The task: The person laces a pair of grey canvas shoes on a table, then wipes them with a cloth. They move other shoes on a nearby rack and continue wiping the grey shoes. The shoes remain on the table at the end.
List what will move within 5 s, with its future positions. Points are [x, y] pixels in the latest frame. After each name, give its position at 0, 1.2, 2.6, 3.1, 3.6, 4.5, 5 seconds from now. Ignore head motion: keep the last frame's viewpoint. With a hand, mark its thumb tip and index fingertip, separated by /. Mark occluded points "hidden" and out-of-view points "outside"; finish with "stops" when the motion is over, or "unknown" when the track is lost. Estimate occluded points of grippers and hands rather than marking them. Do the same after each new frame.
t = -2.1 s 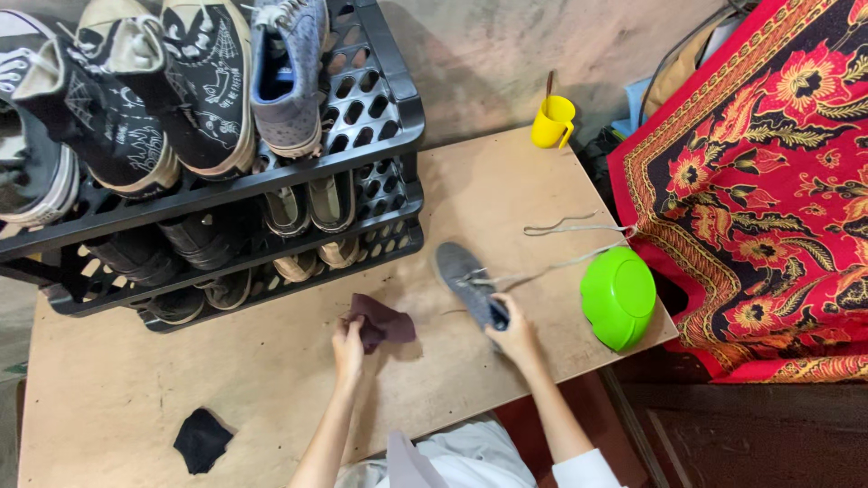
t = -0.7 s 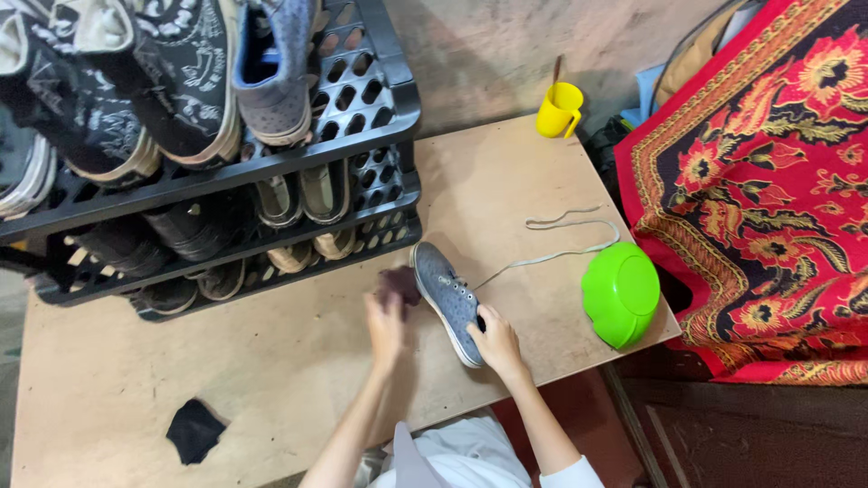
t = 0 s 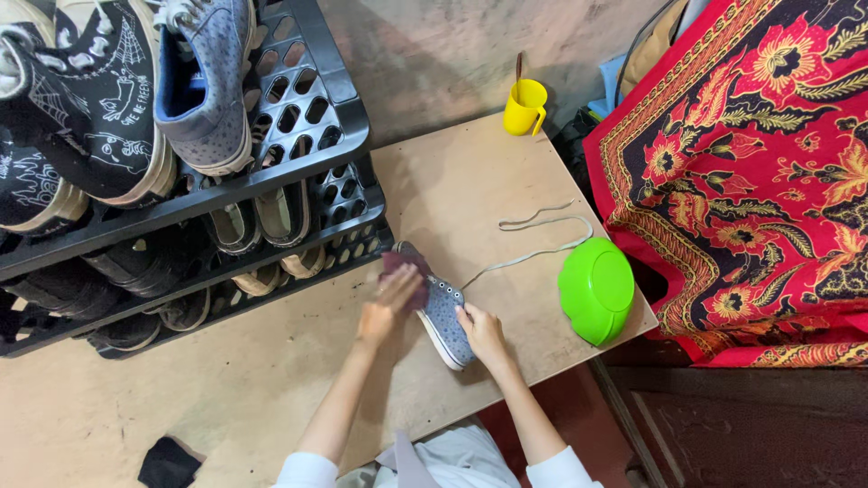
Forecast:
grey dotted canvas shoe with lace: [438, 310] [436, 311] [426, 316] [440, 328] stops
maroon cloth: [404, 278] [379, 288] [476, 286] [464, 289] [449, 295] [427, 316] [398, 344]
left hand: [409, 307]/[420, 283] [378, 315]/[391, 289] [464, 290]/[481, 279] [445, 298]/[472, 281] [438, 303]/[461, 287] [407, 334]/[433, 316] [387, 363]/[408, 345]
right hand: [458, 308]/[462, 310] [457, 319]/[461, 311] [501, 277]/[492, 285] [506, 274]/[494, 283] [504, 272]/[490, 281] [501, 268]/[493, 277] [497, 268]/[493, 274]

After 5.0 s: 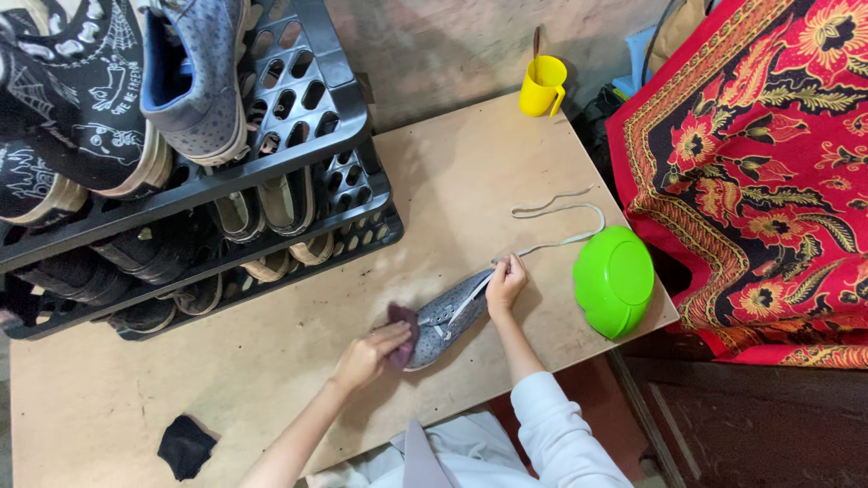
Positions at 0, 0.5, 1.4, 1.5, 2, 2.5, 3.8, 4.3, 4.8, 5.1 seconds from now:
grey dotted canvas shoe with lace: [448, 319] [447, 319] [450, 325] [450, 324] [455, 324] [451, 312] [448, 310] [447, 302] [444, 300] [441, 295]
maroon cloth: [401, 333] [402, 331] [432, 303] [430, 299] [413, 273] [403, 281] [443, 299] [429, 311] [423, 308] [445, 293]
left hand: [391, 352]/[412, 334] [393, 354]/[409, 324] [415, 320]/[438, 300] [417, 314]/[439, 293] [408, 288]/[416, 260] [389, 292]/[396, 265] [437, 310]/[445, 301] [417, 324]/[438, 297] [412, 319]/[430, 292] [434, 305]/[452, 280]
right hand: [506, 256]/[502, 263] [506, 256]/[499, 261] [499, 268]/[509, 272] [488, 278]/[506, 270] [449, 264]/[446, 253] [427, 270]/[417, 259] [452, 331]/[456, 296] [455, 317]/[456, 304] [450, 314]/[464, 288] [450, 315]/[467, 286]

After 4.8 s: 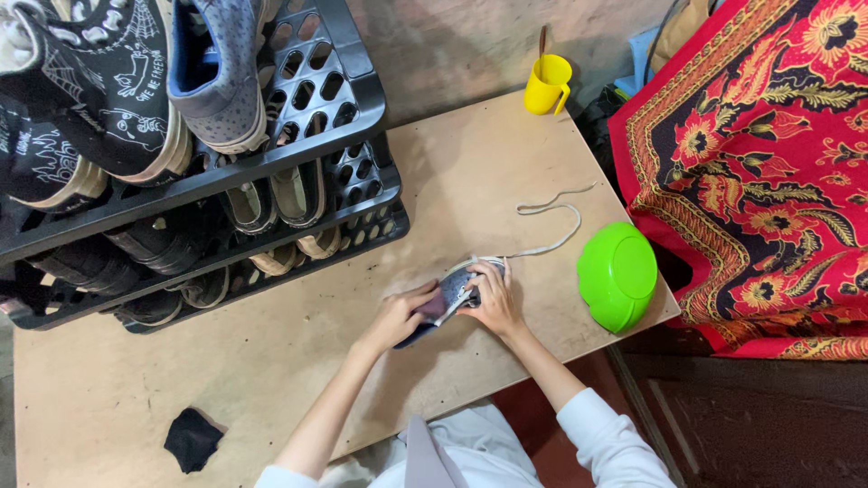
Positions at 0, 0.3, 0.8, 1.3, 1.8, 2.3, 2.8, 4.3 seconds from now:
grey dotted canvas shoe with lace: [450, 297] [447, 292] [444, 295] [449, 294] [447, 296] [443, 283] [448, 282] [462, 283]
maroon cloth: [430, 304] [452, 289] [468, 285] [447, 288] [406, 288] [407, 267] [445, 287] [430, 255]
left hand: [419, 315]/[437, 288] [440, 301]/[459, 276] [459, 295]/[473, 267] [436, 304]/[454, 275] [398, 296]/[412, 284] [408, 284]/[415, 261] [446, 315]/[455, 286] [425, 288]/[434, 259]
right hand: [456, 311]/[470, 285] [456, 312]/[473, 283] [457, 310]/[477, 284] [459, 311]/[475, 298] [458, 311]/[472, 299] [452, 301]/[474, 274] [471, 318]/[475, 270] [480, 321]/[489, 292]

